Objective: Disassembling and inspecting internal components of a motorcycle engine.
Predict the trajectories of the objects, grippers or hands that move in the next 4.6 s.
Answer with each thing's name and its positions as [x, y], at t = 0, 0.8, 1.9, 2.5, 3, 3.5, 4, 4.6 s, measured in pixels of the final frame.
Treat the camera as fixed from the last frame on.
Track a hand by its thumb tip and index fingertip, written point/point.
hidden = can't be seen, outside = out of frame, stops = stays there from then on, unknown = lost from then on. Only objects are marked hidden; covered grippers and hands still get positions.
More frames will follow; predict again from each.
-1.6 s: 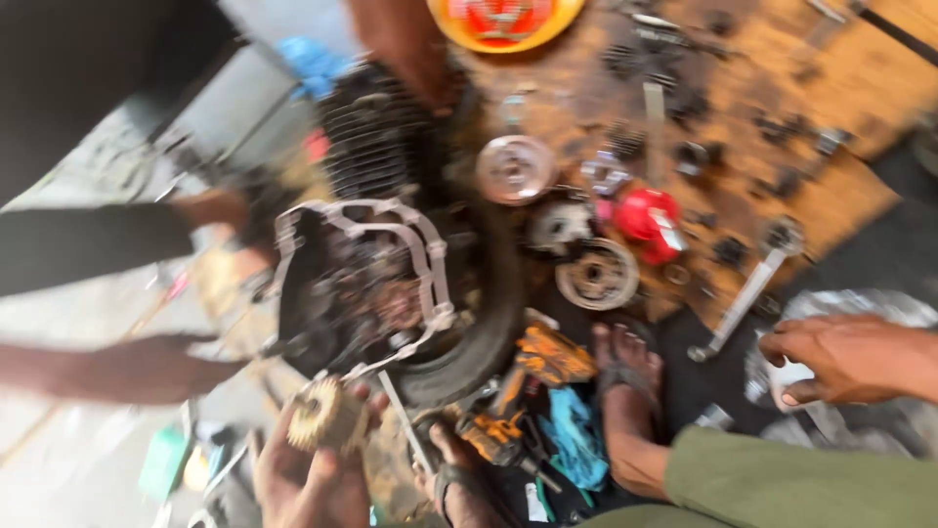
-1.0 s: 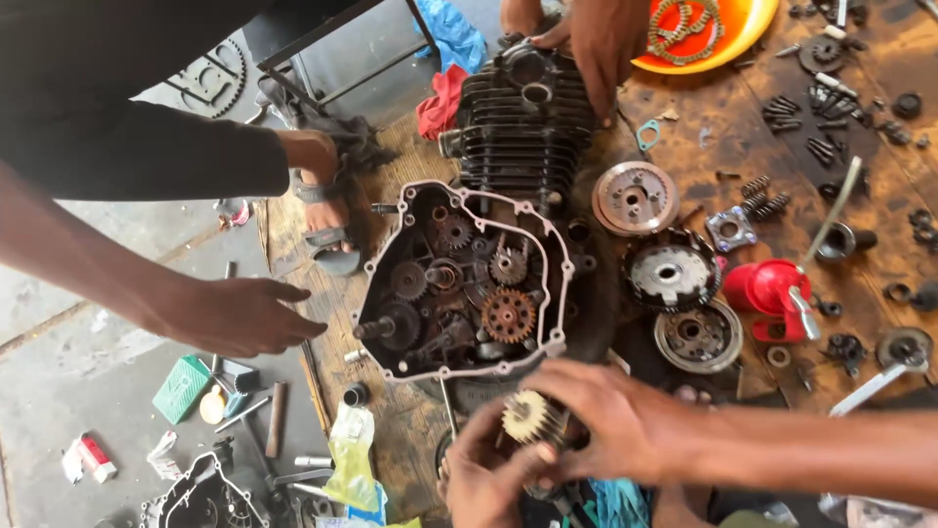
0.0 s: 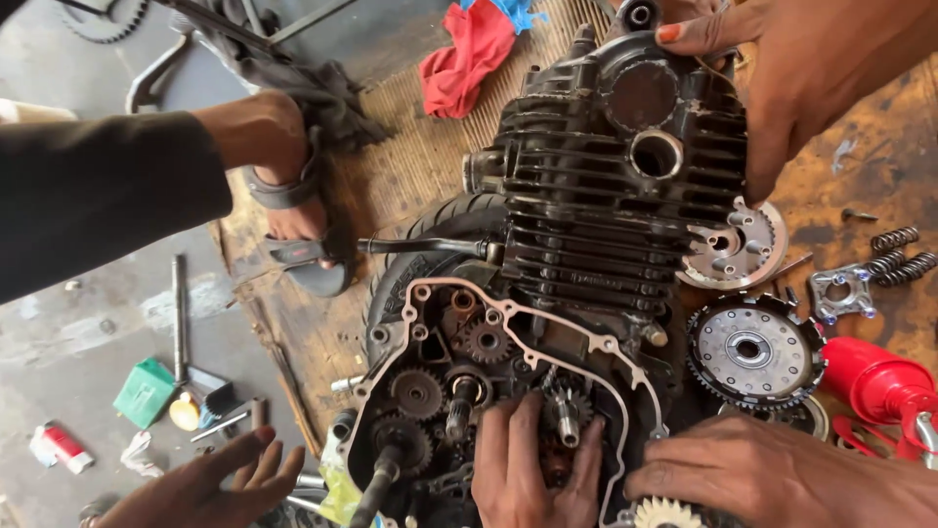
cream gear on metal shaft assembly: [667, 516] [683, 502] [687, 468] [684, 465] [685, 462] [680, 461] [682, 462] [665, 457]
left hand: [590, 432]/[536, 393] [607, 434]/[554, 390] [506, 365]/[480, 323] [507, 363]/[475, 327] [505, 364]/[472, 326] [507, 363]/[471, 324] [511, 367]/[469, 323] [574, 450]/[533, 411]
right hand: outside/[644, 482] [703, 522]/[660, 486] [690, 514]/[638, 447] [684, 510]/[633, 445] [677, 511]/[634, 444] [676, 505]/[631, 445] [685, 509]/[632, 445] [671, 513]/[623, 438]

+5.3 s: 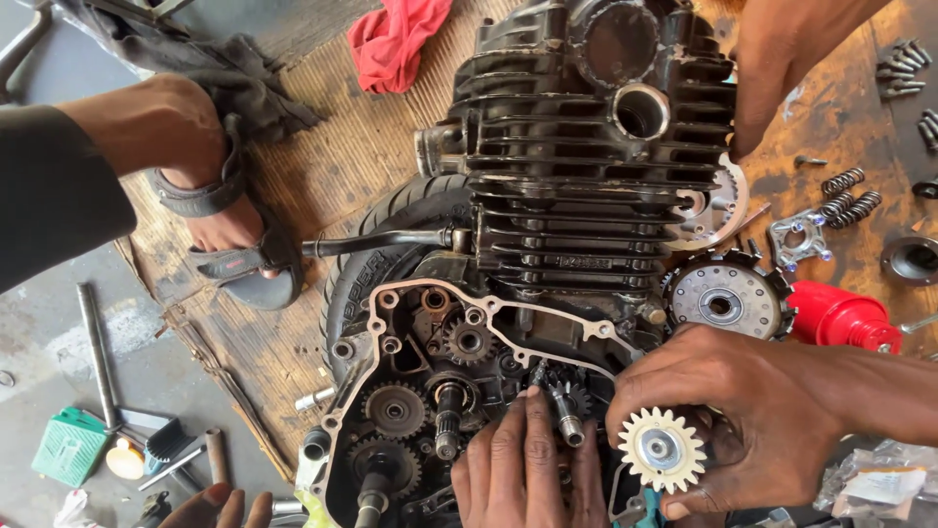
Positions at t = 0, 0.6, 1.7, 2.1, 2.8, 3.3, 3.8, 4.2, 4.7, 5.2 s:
cream gear on metal shaft assembly: [663, 449] [657, 445] [656, 441] [658, 443] [661, 444] [655, 445] outside outside outside outside
left hand: [582, 432]/[528, 390] [576, 421]/[521, 386] [581, 411]/[523, 383] [581, 415]/[523, 383] [587, 412]/[522, 381] [580, 416]/[524, 383] [577, 413]/[527, 384] [585, 441]/[541, 411] [582, 423]/[537, 393] [580, 424]/[538, 394]
right hand: [677, 507]/[624, 441] [685, 507]/[630, 439] [685, 504]/[620, 430] [688, 505]/[623, 428] [694, 508]/[615, 436] [687, 507]/[619, 434] outside/[660, 517] outside outside/[651, 504] outside/[649, 526]

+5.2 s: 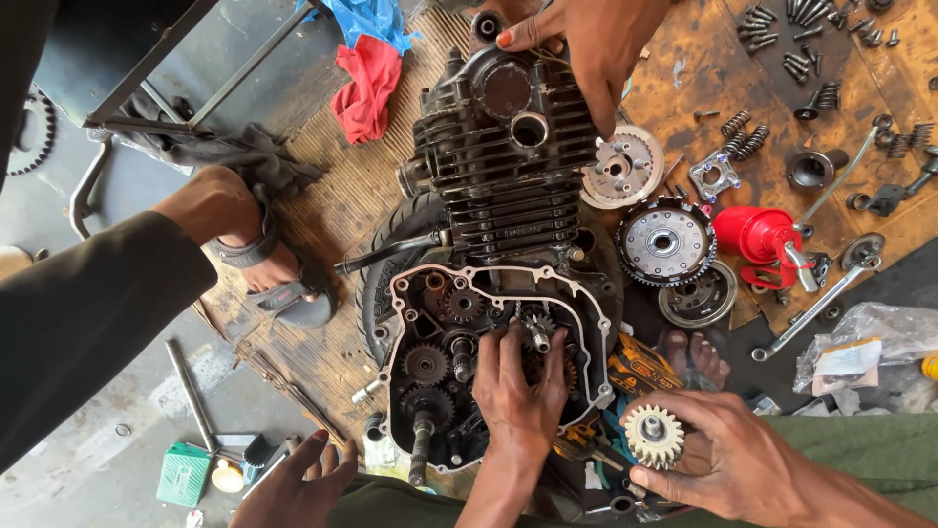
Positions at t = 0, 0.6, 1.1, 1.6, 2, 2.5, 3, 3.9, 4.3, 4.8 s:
cream gear on metal shaft assembly: [654, 436] [656, 428] [647, 432] [648, 424] stops
left hand: [556, 336]/[519, 320] [555, 333]/[517, 315] [553, 331]/[515, 313] [553, 331]/[516, 314] [554, 330]/[516, 313] [558, 329]/[520, 312] [558, 329]/[521, 313] [559, 329]/[520, 310] [570, 329]/[530, 302] [567, 330]/[531, 301]
right hand: [638, 477]/[636, 414] [643, 468]/[644, 402] [638, 478]/[632, 414] [636, 466]/[632, 395] [636, 464]/[630, 386] stops

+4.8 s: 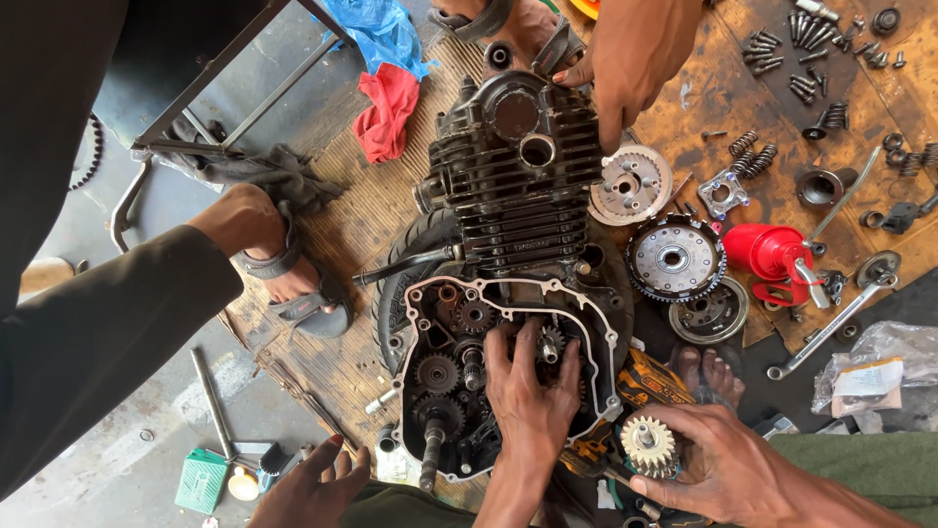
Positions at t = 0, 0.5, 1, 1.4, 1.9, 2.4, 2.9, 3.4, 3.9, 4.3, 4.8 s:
cream gear on metal shaft assembly: [648, 444] [647, 445] [648, 443] [649, 444] [650, 444] [649, 443] [650, 445] [664, 474] [723, 490] [779, 475] [686, 478]
left hand: [572, 346]/[536, 318] [571, 346]/[529, 321] [565, 345]/[530, 322] [565, 345]/[530, 322] [562, 345]/[529, 322] [561, 344]/[528, 320] [568, 347]/[522, 320] [493, 420]/[490, 402] [544, 460]/[509, 418] outside/[533, 524] [428, 493]/[407, 481]
right hand: [635, 489]/[638, 405] [636, 488]/[637, 406] [641, 488]/[641, 405] [634, 489]/[633, 415] [643, 488]/[640, 406] [641, 488]/[641, 406] [641, 491]/[644, 410] [659, 515]/[651, 441] [729, 519]/[711, 455] [796, 483]/[767, 452] [702, 526]/[659, 443]

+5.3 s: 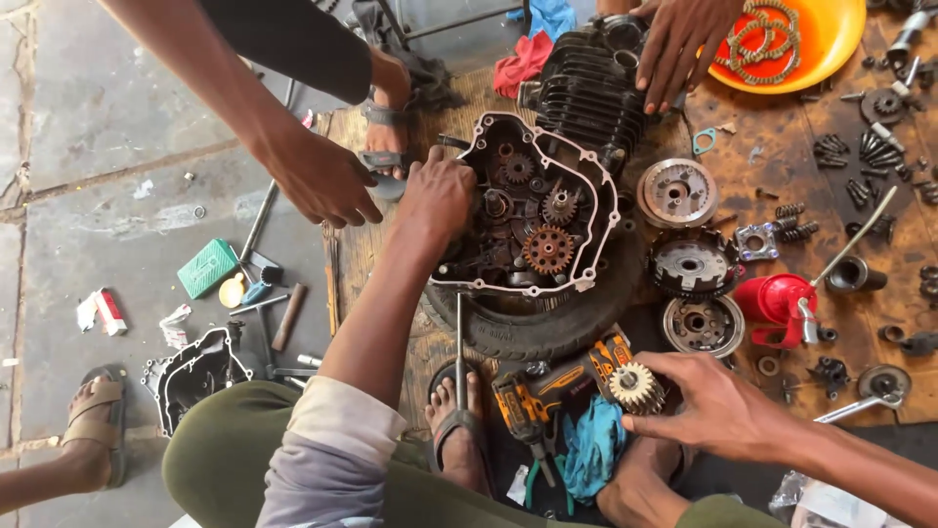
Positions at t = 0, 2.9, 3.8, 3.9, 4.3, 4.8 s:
cream gear on metal shaft assembly: [635, 387] hidden [709, 377] [723, 376] [728, 417] [721, 422]
left hand: [461, 181]/[460, 195] [282, 299]/[263, 296] unknown

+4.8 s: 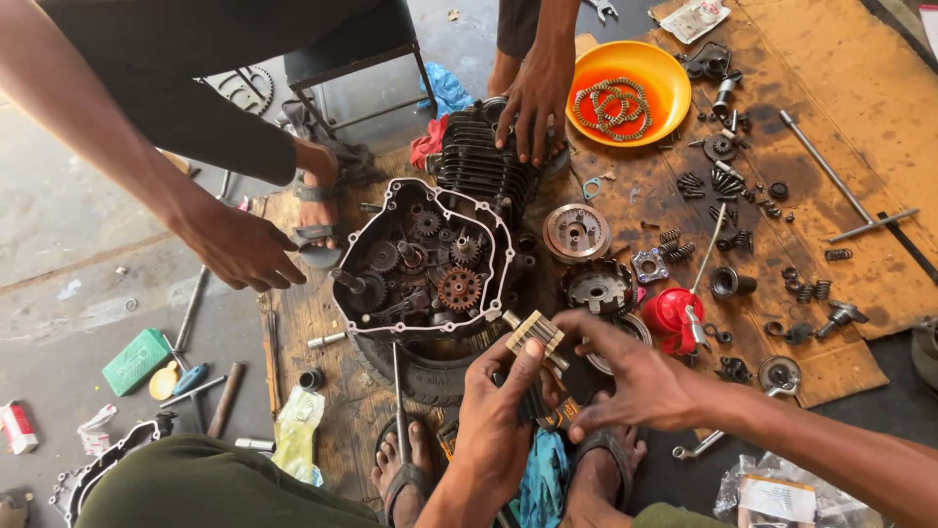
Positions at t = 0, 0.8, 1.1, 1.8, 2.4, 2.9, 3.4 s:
cream gear on metal shaft assembly: [535, 342] [520, 353] [523, 357] [517, 365] [554, 410] [549, 400] [573, 386]
dark metal rod tool: [551, 386] [544, 381] [548, 385] [536, 400] [535, 440] [512, 398] [523, 379]
left hand: [533, 344]/[548, 339] [490, 340]/[539, 342] [497, 352]/[538, 338] [496, 349]/[542, 354] [547, 393]/[566, 395] [518, 359]/[531, 373] [549, 387]/[541, 375]
right hand: [567, 430]/[553, 334] [578, 397]/[570, 379] [593, 394]/[576, 370] [581, 419]/[566, 384] [583, 440]/[546, 384] [568, 426]/[546, 378] [591, 411]/[570, 364]

